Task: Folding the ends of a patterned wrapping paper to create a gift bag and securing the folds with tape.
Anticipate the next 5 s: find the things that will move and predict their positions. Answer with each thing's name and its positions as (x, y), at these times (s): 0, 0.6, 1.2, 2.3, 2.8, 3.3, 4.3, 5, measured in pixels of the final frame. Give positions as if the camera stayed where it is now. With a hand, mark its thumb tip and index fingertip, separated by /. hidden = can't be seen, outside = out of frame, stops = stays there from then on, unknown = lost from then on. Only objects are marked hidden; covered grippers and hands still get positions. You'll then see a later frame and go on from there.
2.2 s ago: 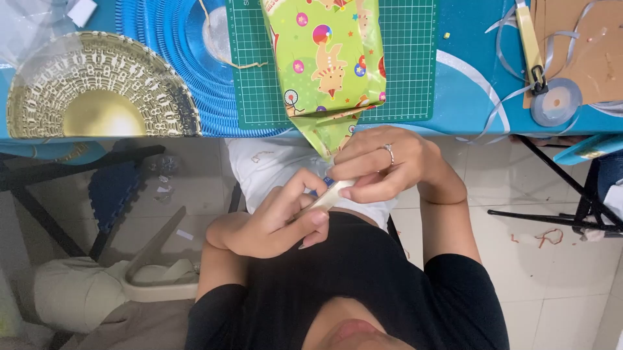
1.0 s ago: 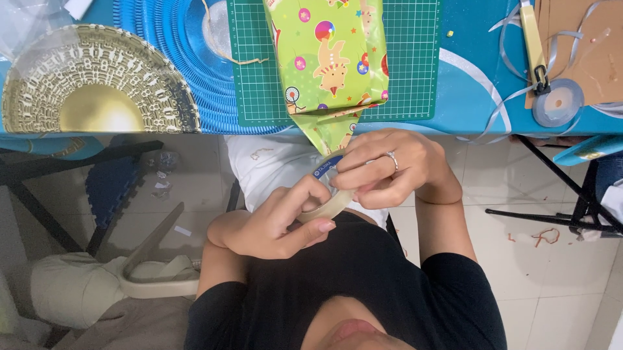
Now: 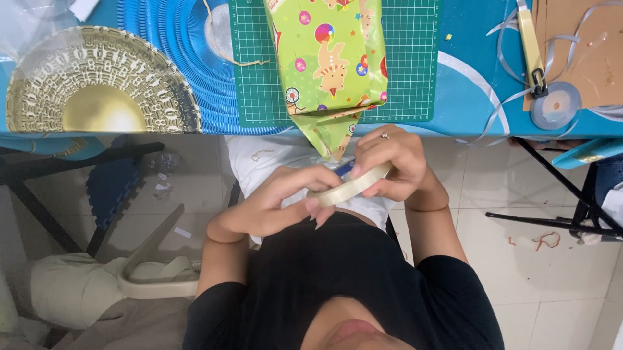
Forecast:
roll of clear tape: (351, 182) (350, 179) (355, 159) (335, 148) (322, 156) (316, 140) (341, 181) (342, 174)
left hand: (319, 200)/(347, 199) (331, 199)/(351, 197) (299, 196)/(342, 148) (322, 156)/(326, 152) (291, 127)/(286, 117) (291, 126)/(269, 90) (326, 184)/(340, 213) (343, 183)/(335, 209)
right hand: (362, 194)/(353, 172) (403, 185)/(381, 164) (403, 155)/(393, 125) (342, 191)/(351, 166) (333, 189)/(350, 164) (323, 190)/(357, 149) (362, 149)/(343, 143) (353, 153)/(338, 164)

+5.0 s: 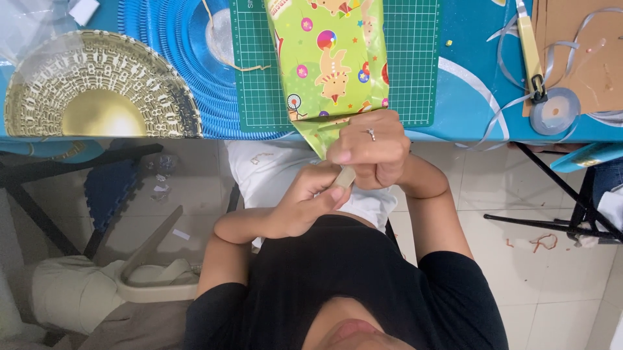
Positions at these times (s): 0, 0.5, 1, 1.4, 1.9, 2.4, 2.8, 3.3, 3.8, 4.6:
roll of clear tape: (345, 177) (346, 173) (347, 171) (339, 143) (315, 137) (301, 139) stops
left hand: (345, 186)/(337, 212) (345, 175)/(333, 201) (345, 172)/(329, 198) (300, 191)/(331, 199) (320, 207)/(329, 186) (309, 202)/(328, 184) (306, 195)/(329, 180) stops
right hand: (356, 155)/(340, 167) (357, 151)/(343, 167) (360, 155)/(344, 164) (364, 171)/(352, 139) (343, 169)/(344, 165) (369, 164)/(365, 155) (325, 178)/(329, 167) (334, 164)/(341, 150) (327, 175)/(333, 167) (334, 171)/(336, 169)

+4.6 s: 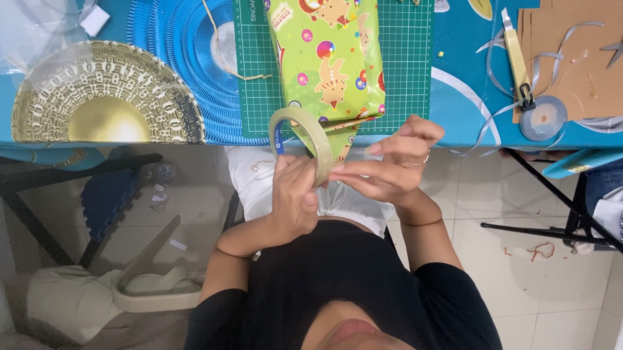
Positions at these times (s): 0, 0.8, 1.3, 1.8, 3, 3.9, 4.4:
roll of clear tape: (300, 147) (289, 139) (288, 139) (294, 141) (305, 145) (218, 82) (216, 83)
left hand: (308, 196)/(329, 184) (307, 185)/(323, 175) (304, 184)/(324, 171) (300, 183)/(324, 181) (320, 171)/(320, 185) (244, 104)/(233, 103) (310, 135)/(327, 127)
right hand: (332, 174)/(333, 172) (326, 161)/(325, 167) (330, 156)/(328, 157) (329, 165)/(334, 154) (373, 145)/(374, 137) (387, 132)/(384, 132) (361, 148)/(364, 149)

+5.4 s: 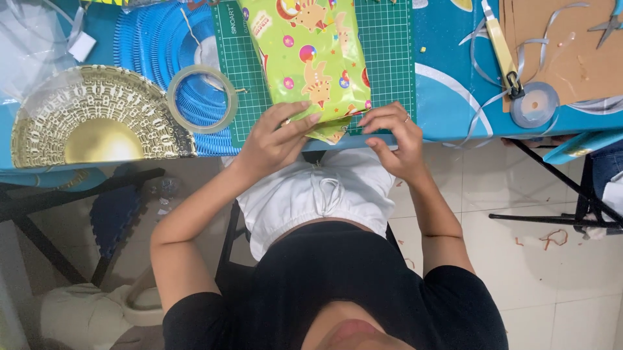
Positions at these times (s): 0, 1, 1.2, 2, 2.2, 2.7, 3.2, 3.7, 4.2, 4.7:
left hand: (313, 126)/(315, 119) (319, 124)/(317, 129) (320, 128)/(314, 137) (334, 135)/(333, 142) (332, 133)/(332, 141) (332, 130)/(327, 138) (338, 139)/(330, 145) (327, 126)/(323, 128) (331, 122)/(322, 94) (325, 112)/(324, 96)
right hand: (364, 141)/(363, 133) (349, 129)/(349, 133) (348, 125)/(349, 129) (345, 126)/(348, 127) (347, 125)/(350, 126) (350, 121)/(352, 123) (369, 117)/(368, 116) (351, 170)/(352, 162) (354, 156)/(354, 146) (351, 138)/(354, 135)

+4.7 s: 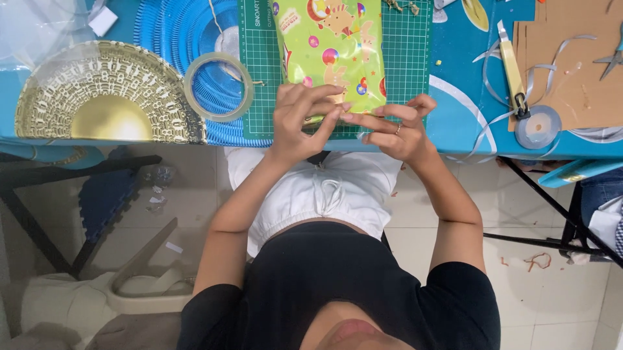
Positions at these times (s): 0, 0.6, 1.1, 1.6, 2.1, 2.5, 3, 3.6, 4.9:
green patterned wrapping paper package: (331, 56) (332, 57) (328, 58) (328, 60) (327, 59) (328, 58) (329, 59) (327, 60) (329, 43)
left hand: (342, 107)/(344, 91) (339, 99)/(305, 58) (340, 104)/(311, 56) (339, 100)/(308, 60) (336, 103)/(308, 60) (335, 103)/(310, 61) (330, 98)/(313, 64) (329, 99)/(309, 67) (288, 87)/(254, 44)
right hand: (363, 137)/(366, 135) (360, 110)/(362, 119) (348, 106)/(347, 105) (328, 112)/(337, 111) (341, 112)/(342, 106) (342, 110)/(346, 115) (355, 141)/(346, 129) (382, 126)/(343, 105) (383, 91)/(390, 42)

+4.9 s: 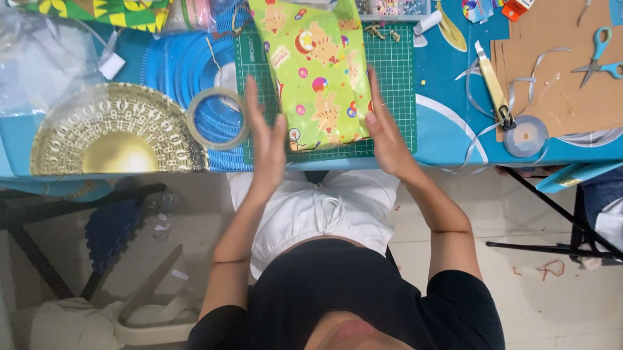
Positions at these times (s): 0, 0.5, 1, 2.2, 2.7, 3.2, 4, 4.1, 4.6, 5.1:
green patterned wrapping paper package: (316, 74) (315, 75) (319, 72) (321, 78) (335, 66) (345, 49) (348, 84) (355, 91) (335, 96) (333, 96)
left hand: (281, 114)/(248, 79) (270, 89)/(260, 52) (261, 63)/(258, 33) (271, 127)/(259, 60) (333, 132)/(344, 77) outside (297, 39)/outside (303, 58)/(292, 4) (284, 119)/(317, 99) (290, 133)/(326, 123)
right hand: (369, 113)/(374, 68) (373, 91)/(369, 48) (383, 51)/(367, 21) (368, 154)/(376, 95) (358, 135)/(362, 124) outside (423, 34)/(393, 2) (419, 40)/(399, 6) (380, 111)/(376, 77) (368, 133)/(344, 124)

